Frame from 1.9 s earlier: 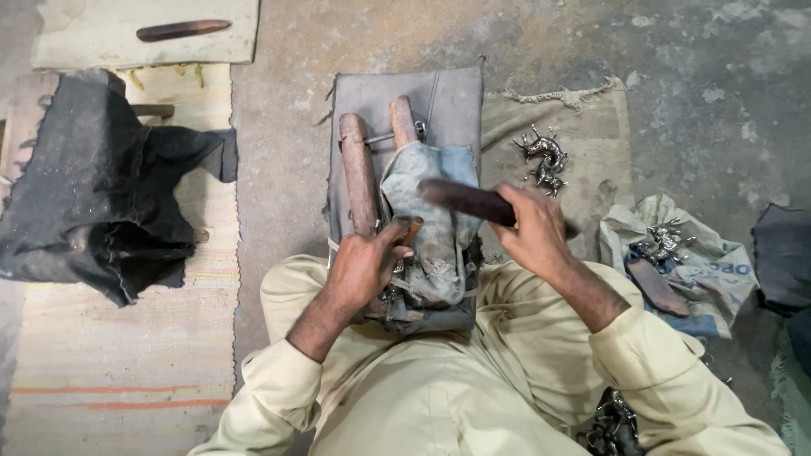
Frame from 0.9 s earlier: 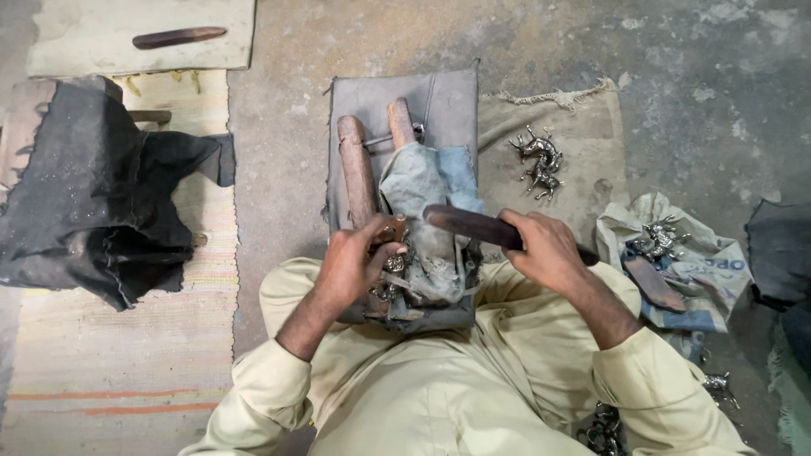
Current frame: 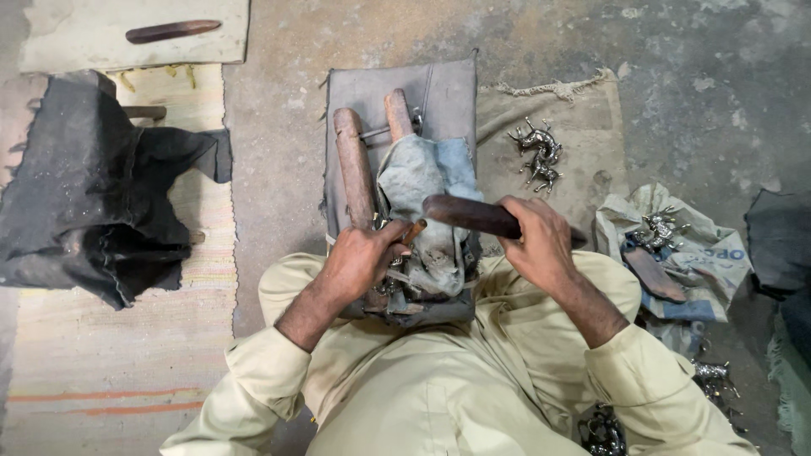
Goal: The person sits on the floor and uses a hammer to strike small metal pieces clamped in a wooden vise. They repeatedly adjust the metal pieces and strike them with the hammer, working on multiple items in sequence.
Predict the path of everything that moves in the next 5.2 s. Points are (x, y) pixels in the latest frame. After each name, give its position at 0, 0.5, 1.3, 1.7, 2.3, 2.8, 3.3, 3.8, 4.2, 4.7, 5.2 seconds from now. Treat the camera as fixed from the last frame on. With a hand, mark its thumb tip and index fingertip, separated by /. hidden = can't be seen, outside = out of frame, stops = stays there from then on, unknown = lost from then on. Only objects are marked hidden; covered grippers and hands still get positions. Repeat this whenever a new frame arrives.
dark wooden mallet stick: (501, 222) (524, 195) (509, 229) (507, 227) (478, 213) (486, 181) (494, 196) (491, 184) (499, 197) (499, 194) (500, 216)
small orange-handled chisel: (409, 237) (410, 237) (410, 244) (361, 227) (401, 214) (402, 219) (403, 220) (404, 217) (407, 217) (413, 219) (376, 217)
left hand: (407, 249)/(405, 231) (404, 249)/(407, 230) (404, 255)/(407, 233) (381, 239)/(371, 218) (408, 229)/(392, 202) (407, 234)/(393, 210) (408, 234)/(396, 209) (409, 234)/(398, 205) (411, 235)/(402, 210) (413, 235)/(410, 209) (391, 230)/(383, 215)
right hand: (501, 227)/(503, 207) (497, 226)/(505, 212) (505, 233)/(511, 217) (498, 245)/(508, 228) (473, 236)/(479, 215) (489, 204)/(482, 175) (493, 207)/(486, 180) (495, 205)/(489, 180) (495, 205)/(495, 185) (499, 219)/(503, 196) (495, 231)/(496, 209)

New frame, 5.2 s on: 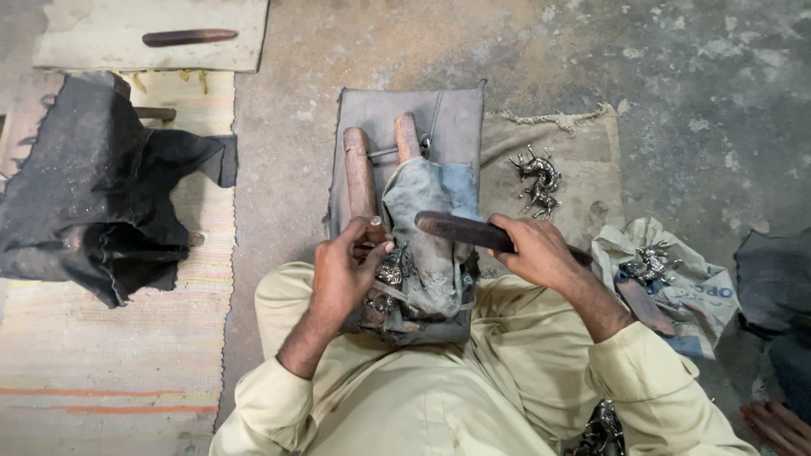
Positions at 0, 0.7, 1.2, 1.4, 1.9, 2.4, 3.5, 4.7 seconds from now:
dark wooden mallet stick: (497, 238) (471, 197) (473, 182) (472, 183) (468, 179) (496, 195) (512, 220) (502, 211)
small orange-handled chisel: (375, 232) (377, 255) (383, 244) (386, 243) (388, 244) (391, 251) (386, 249) hidden
left hand: (390, 246)/(383, 230) (393, 257)/(377, 245) (396, 254)/(380, 242) (397, 254)/(382, 241) (400, 255)/(382, 239) (402, 256)/(387, 245) (396, 258)/(384, 239) (390, 263)/(388, 244)
right hand: (492, 253)/(493, 231) (468, 207)/(450, 184) (480, 197)/(461, 176) (480, 199)/(460, 177) (481, 203)/(467, 176) (490, 201)/(477, 181) (511, 235)/(494, 207) (501, 217)/(482, 192)

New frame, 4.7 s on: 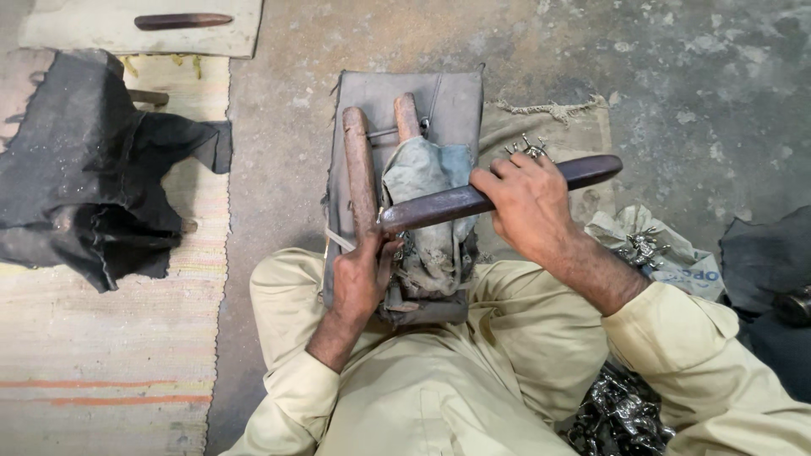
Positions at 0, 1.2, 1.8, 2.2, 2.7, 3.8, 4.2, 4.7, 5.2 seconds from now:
dark wooden mallet stick: (499, 194) (494, 179) (499, 200) (512, 208) (510, 227) (504, 279) (519, 281) (538, 281) (515, 293)
small orange-handled chisel: hidden (393, 229) (396, 234) (394, 233) (389, 230) (431, 239) (434, 241) (437, 244) (437, 249)
left hand: (388, 249)/(385, 230) (390, 250)/(394, 223) (384, 254)/(394, 225) (387, 253)/(399, 224) (384, 243)/(388, 222) (415, 249)/(433, 229) (409, 250)/(434, 230) (405, 252)/(437, 233) (402, 253)/(440, 239)
right hand: (498, 201)/(480, 175) (500, 202)/(492, 173) (505, 209)/(495, 187) (510, 215)/(501, 188) (511, 241)/(502, 215) (498, 300)/(513, 266) (499, 297)/(520, 271) (503, 294)/(522, 275) (504, 300)/(520, 279)

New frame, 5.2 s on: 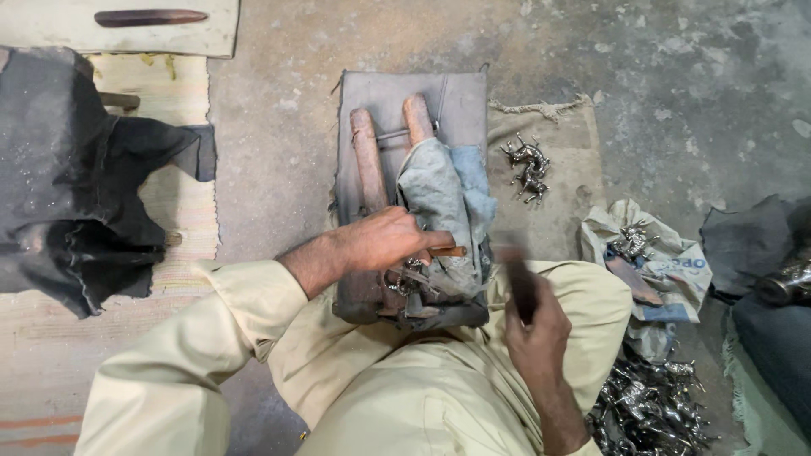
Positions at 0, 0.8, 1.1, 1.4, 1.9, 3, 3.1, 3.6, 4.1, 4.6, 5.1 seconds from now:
dark wooden mallet stick: (522, 291) (506, 297) (494, 287) (510, 277) (501, 287) (502, 299) (515, 296) (535, 297) (520, 301) (509, 304) (521, 298)
small orange-handled chisel: (444, 252) (435, 225) (431, 227) (440, 251) stops
left hand: (407, 258)/(446, 241) (422, 242)/(442, 217) (426, 248)/(434, 217) (428, 263)/(444, 240) (425, 266)/(444, 242) (425, 268)/(449, 250) stops
right hand: (511, 299)/(527, 277) (503, 312)/(512, 279) (477, 305)/(485, 286) (486, 296)/(502, 275) (501, 301)/(515, 274) (503, 315)/(518, 289) (504, 314)/(519, 290) (503, 316)/(523, 293) (504, 318)/(522, 294) (505, 318)/(523, 294) (508, 309)/(525, 286)

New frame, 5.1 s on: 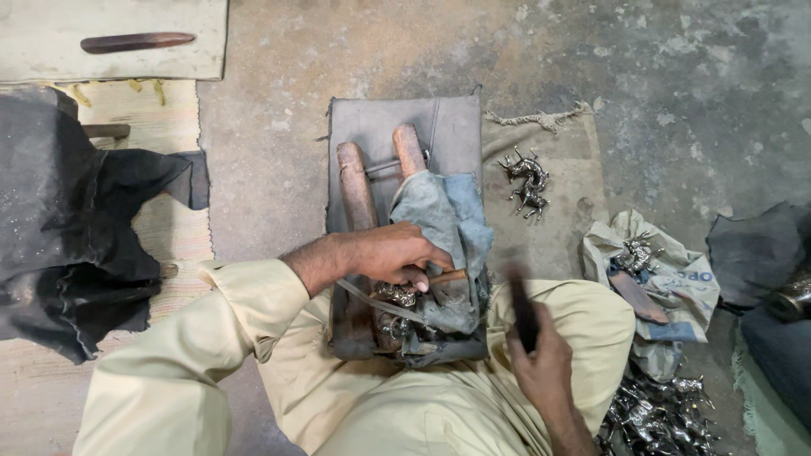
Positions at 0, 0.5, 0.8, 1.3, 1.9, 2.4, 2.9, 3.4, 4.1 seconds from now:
dark wooden mallet stick: (523, 317) (518, 314) (527, 333) hidden hidden hidden hidden hidden hidden
small orange-handled chisel: (444, 277) (420, 234) hidden hidden hidden (412, 288) (379, 259) (380, 255) (480, 359)
grey strap: (383, 305) (383, 305) (383, 305) (371, 303) (357, 314) (407, 306) (404, 298) (418, 284) (379, 313)
shiny metal animal figurine: (397, 294) (397, 294) (397, 294) (397, 294) (397, 294) (397, 294) (408, 312) (422, 295) (416, 320)
left hand: (425, 291)/(451, 269) (411, 258)/(420, 230) (307, 248)/(316, 244) (360, 220)/(366, 213) (300, 243)/(297, 218) (413, 300)/(408, 278) (386, 253)/(392, 234) (396, 260)/(393, 233) (464, 350)/(481, 334)
right hand: (510, 328)/(527, 304) (500, 332)/(511, 313) (518, 330)/(529, 310) (399, 330)/(412, 309) (422, 323)/(420, 308) (463, 298)/(452, 287) (447, 310)/(440, 295) (458, 264)/(461, 257) (464, 292)/(461, 284)

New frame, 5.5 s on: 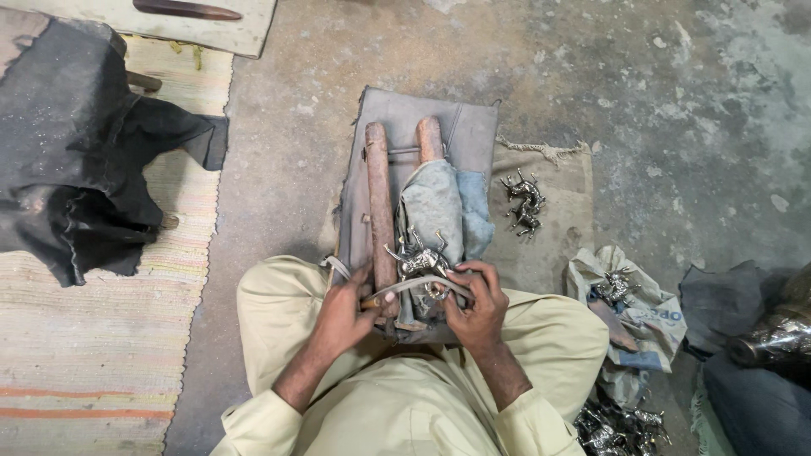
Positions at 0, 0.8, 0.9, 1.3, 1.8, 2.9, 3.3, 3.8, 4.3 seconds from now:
small orange-handled chisel: (374, 301) (350, 253) (361, 220) (470, 191) (374, 72) (384, 293) (357, 279) hidden hidden
grey strap: (412, 282) (412, 270) (408, 264) (416, 296) (399, 282) (410, 281) (411, 288) (357, 271) (372, 270)
faded blue-grey rag: (444, 213) (444, 213) (444, 213) (453, 225) (417, 131) stops
shiny metal animal figurine: (421, 261) (419, 261) (428, 259) (431, 284) (437, 272) (423, 263) (430, 255) (421, 256) (422, 254)
left hand: (389, 299)/(370, 255) (371, 256)/(363, 240) (380, 227)/(371, 208) (470, 200)/(462, 180) (397, 106)/(375, 76) (394, 293)/(392, 261) (361, 288)/(370, 271) (253, 229)/(257, 225) (274, 257)/(272, 258)
right hand: (450, 290)/(454, 273) (451, 286)/(453, 271) (453, 283)/(460, 272) (460, 314)/(463, 303) (451, 303)/(465, 299) (451, 299)/(457, 287) stops

